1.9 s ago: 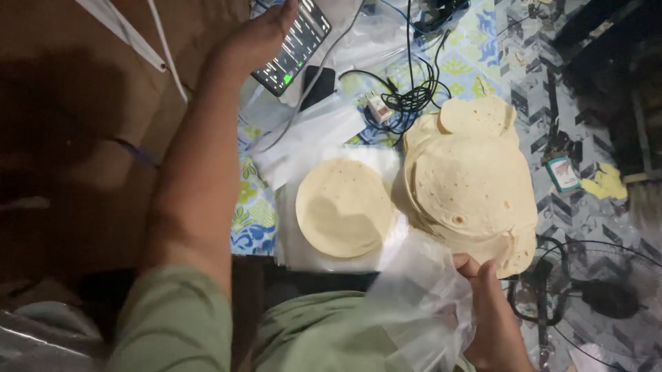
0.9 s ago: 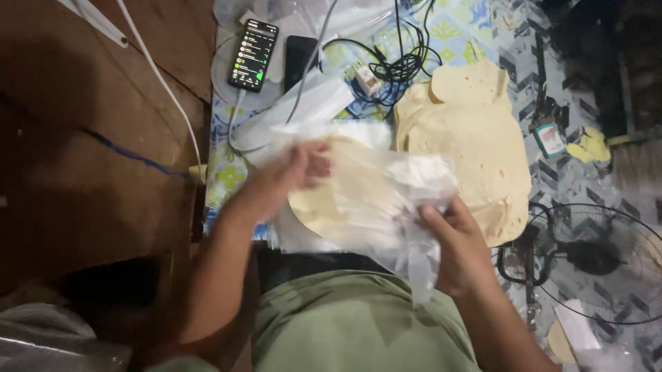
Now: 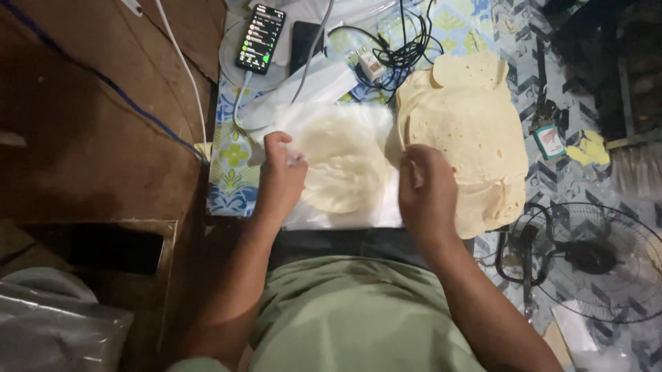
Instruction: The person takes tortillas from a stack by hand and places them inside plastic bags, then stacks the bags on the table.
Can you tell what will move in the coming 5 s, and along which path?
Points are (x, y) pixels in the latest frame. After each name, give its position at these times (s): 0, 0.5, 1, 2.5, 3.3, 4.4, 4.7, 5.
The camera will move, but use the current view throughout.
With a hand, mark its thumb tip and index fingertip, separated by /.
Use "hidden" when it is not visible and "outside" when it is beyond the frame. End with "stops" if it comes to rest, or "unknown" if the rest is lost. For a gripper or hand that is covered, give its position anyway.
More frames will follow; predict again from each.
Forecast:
clear plastic bag: (336, 165) (336, 168) (350, 171) stops
round tortilla: (465, 136) (465, 136) (465, 136) (465, 136) (465, 134) (470, 137) (471, 138) (477, 155)
left hand: (301, 161)/(287, 143) (311, 166)/(310, 147) (345, 176)/(335, 145) (355, 191)/(333, 148) (409, 198)/(419, 173) (420, 194)/(424, 169) (426, 158)/(431, 152) (436, 165)/(436, 158)
right hand: (404, 163)/(405, 150) (341, 194)/(352, 149) (343, 205)/(354, 150) (402, 169)/(397, 165) (442, 167)/(449, 166) unknown

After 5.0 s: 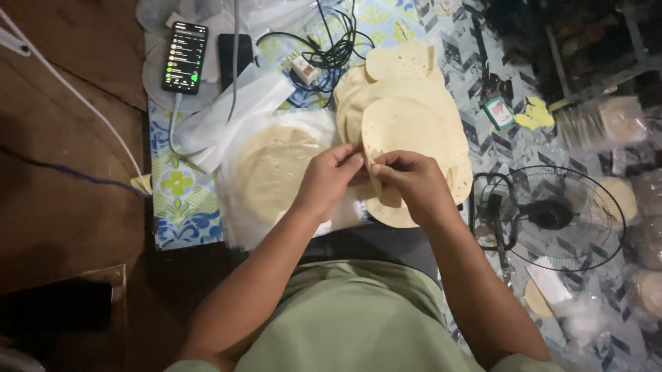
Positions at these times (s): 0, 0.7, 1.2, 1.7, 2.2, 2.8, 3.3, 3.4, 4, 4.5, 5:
folded bundle of plastic bags: (235, 116) (235, 116) (235, 116) (235, 116) (235, 116) (235, 116) (235, 116) (224, 102) (217, 100) (228, 97) (244, 98)
round tortilla: (409, 139) (407, 140) (412, 141) (484, 143) (388, 158) (280, 175) (273, 166) stops
round tortilla with brown spots: hidden hidden (375, 161) (398, 141) (393, 127) stops
gray charging cable: (235, 68) (235, 68) (235, 68) (235, 68) (235, 68) (235, 68) (235, 68) (235, 68) (218, 40) (204, 18) outside
left hand: (369, 158)/(370, 150) (382, 175)/(376, 152) (359, 154)/(362, 141) (365, 107)/(361, 110) (318, 118)/(322, 114) (242, 174)/(235, 166) (237, 108)/(236, 110) (234, 112)/(233, 98) (185, 110)/(196, 98) (201, 67)/(204, 67) (222, 55)/(218, 51)
right hand: (370, 171)/(376, 166) (374, 176)/(376, 165) (400, 154)/(407, 141) (529, 152)/(522, 149) unknown

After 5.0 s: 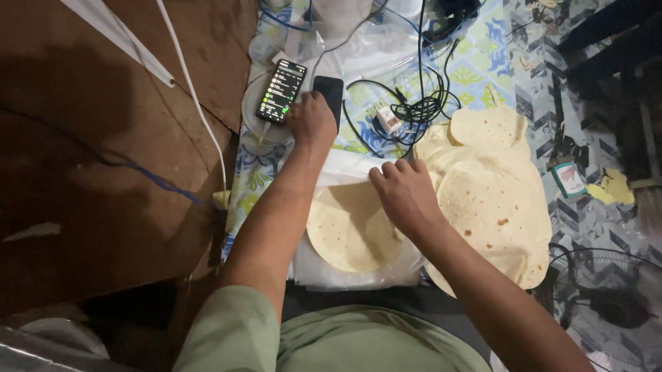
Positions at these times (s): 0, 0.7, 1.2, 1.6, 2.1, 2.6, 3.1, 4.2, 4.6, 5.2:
folded bundle of plastic bags: (346, 168) (343, 146) (356, 157) stops
clear plastic bag: hidden hidden (432, 151) (385, 217) (463, 255) (465, 293) (385, 234) (351, 247) (346, 241) (361, 258)
clear plastic bag: hidden hidden hidden hidden (352, 133) (354, 114) stops
gray charging cable: (319, 60) (324, 134) stops
left hand: (318, 104)/(314, 100) (299, 116)/(293, 115) (326, 185)/(331, 184) (359, 227)/(352, 213) (366, 185)/(373, 157) (420, 281)/(433, 239) (356, 228)/(348, 231) (304, 218)/(300, 222) (290, 206)/(293, 210) (362, 237)/(360, 212)
right hand: (380, 183)/(376, 177) (393, 148)/(392, 148) (492, 137)/(490, 144) (430, 243)/(419, 253) (504, 255)/(496, 255) (472, 215)/(465, 235) (372, 251)/(387, 225) (372, 254)/(380, 221) (330, 271)/(332, 232) (444, 272)/(466, 258)

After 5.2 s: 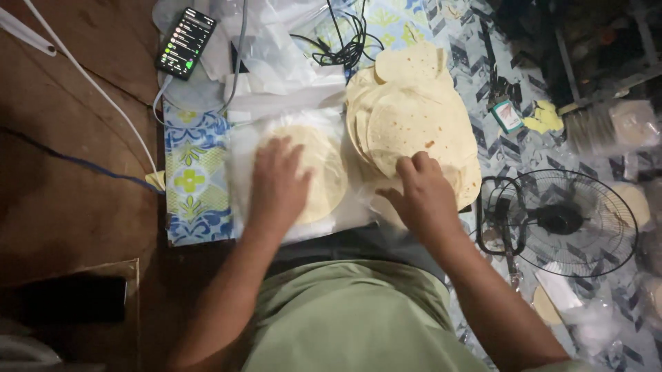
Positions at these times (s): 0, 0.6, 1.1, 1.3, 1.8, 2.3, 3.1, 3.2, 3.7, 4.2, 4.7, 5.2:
round tortilla with brown spots: (413, 135) (453, 115) (306, 196) (295, 178) (298, 175) (299, 169) (294, 175) stops
clear plastic bag: (385, 202) (469, 139) (366, 194) (332, 196) (326, 195) (325, 178) (345, 200) (330, 186) (300, 168) (295, 172) (293, 177) (293, 177)
left hand: (306, 172)/(298, 146) (324, 184)/(311, 162) (211, 144)/(259, 156) (240, 152)/(256, 154) (270, 168)/(253, 146) (252, 161)/(254, 154) (267, 176)/(257, 173) (277, 175)/(279, 181) (265, 168)/(265, 172) (239, 154)/(235, 158) (239, 175)/(245, 162) (240, 181)/(247, 159)
right hand: (386, 190)/(402, 172) (497, 124)/(495, 118) (370, 153)/(372, 133) (344, 169)/(341, 151) (337, 167)/(324, 150) (337, 157)/(342, 140) (361, 163)/(358, 158) (378, 154)/(372, 150) (378, 145)/(353, 148) (341, 168)/(356, 150) (347, 178)/(334, 153) (285, 207)/(283, 170)

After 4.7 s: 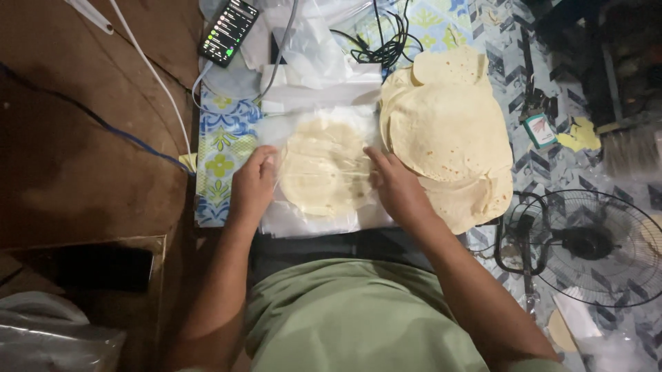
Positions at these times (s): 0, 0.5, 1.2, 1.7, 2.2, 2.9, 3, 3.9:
round tortilla: (445, 134) (445, 134) (445, 134) (445, 134) (445, 134) (445, 134) (447, 132) (458, 124)
left hand: (269, 163)/(276, 151) (269, 170)/(277, 149) (349, 169)/(326, 130) (355, 181)/(327, 141) (390, 183)/(397, 156) (395, 187)/(391, 157) (391, 182)/(386, 161) (430, 139)/(417, 120)
right hand: (375, 176)/(365, 150) (312, 199)/(314, 162) (365, 183)/(367, 183) (417, 177)/(423, 167) (419, 178)/(424, 169) (416, 174)/(423, 165) (411, 175)/(417, 165) (429, 160)/(433, 159)

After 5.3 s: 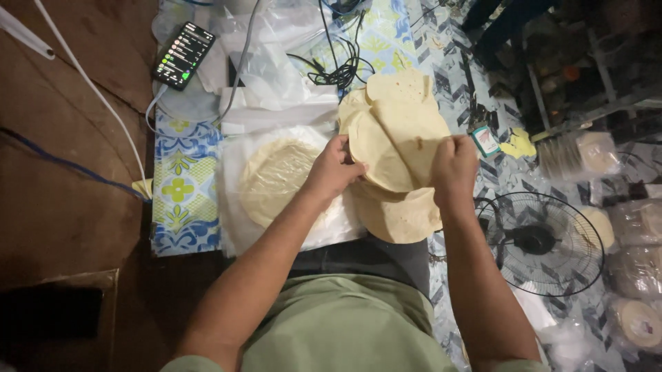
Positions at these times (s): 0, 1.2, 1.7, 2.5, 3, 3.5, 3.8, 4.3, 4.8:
round tortilla: (416, 139) (299, 178) (286, 180) stops
clear plastic bag: (274, 71) (274, 71) (274, 71) (325, 142) (295, 164) (280, 163) (283, 178) stops
left hand: (366, 168)/(358, 141) (225, 155)/(255, 167) (260, 171)/(239, 147) (309, 166)/(303, 141) (257, 171)/(259, 156) (231, 164)/(227, 160) (246, 175)/(213, 156) (236, 179)/(222, 162) (236, 174)/(236, 168)
right hand: (440, 139)/(440, 144) (348, 169)/(360, 143) (313, 146)/(315, 133) (325, 93)/(351, 111) (367, 96)/(376, 99) (317, 168)/(334, 131) (318, 178)/(321, 151) (306, 187)/(314, 153) (308, 215)/(302, 184)

